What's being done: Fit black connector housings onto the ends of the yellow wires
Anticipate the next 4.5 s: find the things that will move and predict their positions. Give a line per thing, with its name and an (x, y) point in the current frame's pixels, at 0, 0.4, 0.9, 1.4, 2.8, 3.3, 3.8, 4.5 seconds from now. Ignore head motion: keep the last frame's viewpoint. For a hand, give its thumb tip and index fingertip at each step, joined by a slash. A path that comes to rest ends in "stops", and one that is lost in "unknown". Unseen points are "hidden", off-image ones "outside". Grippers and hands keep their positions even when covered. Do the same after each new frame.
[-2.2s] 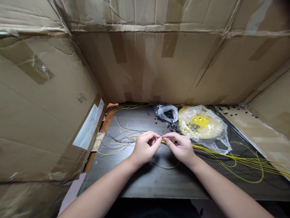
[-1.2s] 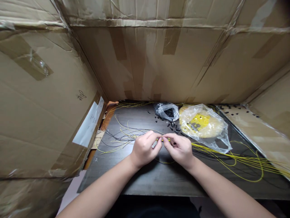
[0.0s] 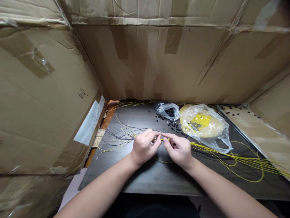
right hand: (165, 140)/(162, 136) (166, 146)/(159, 140) (169, 134)/(169, 121) (171, 132)/(165, 128) (164, 142)/(164, 139) (166, 141)/(164, 139) (169, 137)/(166, 137) (165, 140)/(164, 140)

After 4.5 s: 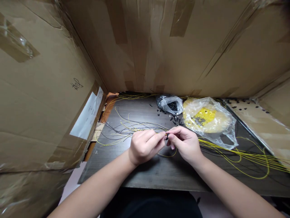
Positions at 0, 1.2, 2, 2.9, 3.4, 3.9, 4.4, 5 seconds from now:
black connector housing: (167, 137) (163, 136) (166, 133) stops
left hand: (163, 137)/(164, 134) (161, 135)/(163, 131) (163, 135)/(166, 130) (162, 134)/(164, 130) (159, 133)/(162, 129) (160, 134)/(163, 130) stops
right hand: (168, 136)/(167, 135) (166, 142)/(160, 142) (169, 137)/(165, 133) (169, 136)/(165, 132) (169, 133)/(166, 128) (168, 134)/(167, 131) stops

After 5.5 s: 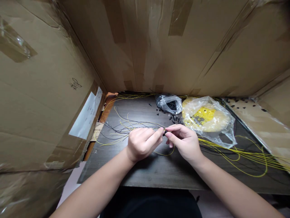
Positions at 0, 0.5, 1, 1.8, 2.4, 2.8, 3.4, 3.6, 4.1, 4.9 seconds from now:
right hand: (166, 135)/(166, 131) (166, 134)/(165, 131) (167, 133)/(164, 130) (167, 131)/(162, 129) (168, 129)/(165, 127) (168, 130)/(165, 128) (167, 132)/(164, 130) (167, 133)/(163, 131) (169, 129)/(165, 128) (169, 129)/(165, 127)

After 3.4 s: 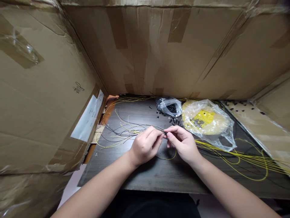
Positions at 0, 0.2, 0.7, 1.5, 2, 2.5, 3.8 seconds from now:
black connector housing: (165, 134) (165, 135) (166, 131) (167, 130) (164, 132) (167, 129) (167, 127)
left hand: (161, 138)/(163, 138) (161, 139)/(164, 138) (160, 135)/(162, 136) (162, 136)/(163, 134) (161, 135)/(164, 135) (162, 133)/(162, 135) (163, 131)/(162, 136)
right hand: (168, 134)/(164, 133) (167, 136)/(163, 134) (170, 132)/(165, 130) (169, 132)/(166, 130) (167, 134)/(163, 132) (170, 131)/(168, 130) (169, 132)/(172, 120)

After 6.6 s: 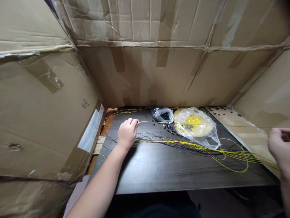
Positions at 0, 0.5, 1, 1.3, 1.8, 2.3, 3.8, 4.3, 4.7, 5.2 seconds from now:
single yellow wire: (199, 125) (198, 129) (186, 141) (184, 140) (155, 151) (147, 150) (172, 167) (173, 171) (175, 174) (175, 176)
black connector housing: (138, 123) (143, 127) (154, 135) (155, 135) (158, 135) (155, 137) (155, 134) (154, 133) (151, 130) (150, 130)
left hand: (139, 123)/(138, 123) (144, 124)/(145, 131) (154, 132)/(154, 143) (151, 128)/(155, 137) (158, 137)/(158, 134) (156, 134)/(154, 136) (156, 134)/(155, 137) (156, 134)/(155, 137) (153, 132)/(152, 134) (152, 131)/(151, 133)

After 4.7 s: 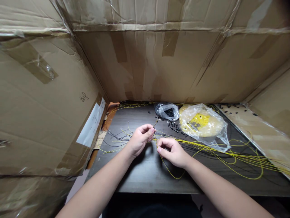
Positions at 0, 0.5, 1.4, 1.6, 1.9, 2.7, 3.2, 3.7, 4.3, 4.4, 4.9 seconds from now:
single yellow wire: (178, 179) (178, 181) (176, 182) (178, 184) (179, 181) (185, 180) (188, 183) (189, 185) stops
black connector housing: (154, 128) (152, 128) (149, 125) (151, 127) (150, 126) (152, 128) (156, 132) (156, 132) (157, 134) (157, 133) (159, 135)
left hand: (156, 130)/(154, 132) (154, 130)/(153, 131) (151, 127)/(151, 128) (153, 129)/(153, 129) (151, 128)/(151, 129) (154, 130)/(155, 130) (158, 134)/(158, 134) (158, 134)/(156, 137) (159, 137)/(156, 137) (159, 137)/(157, 136) (161, 139)/(158, 138)
right hand: (157, 150)/(161, 153) (157, 154)/(162, 157) (155, 153)/(155, 156) (155, 150)/(155, 154) (159, 144)/(157, 149) (161, 140)/(161, 145) (161, 141)/(161, 145) (161, 142)/(162, 146) (162, 144)/(162, 147) (164, 144)/(164, 146) (165, 144)/(166, 148)

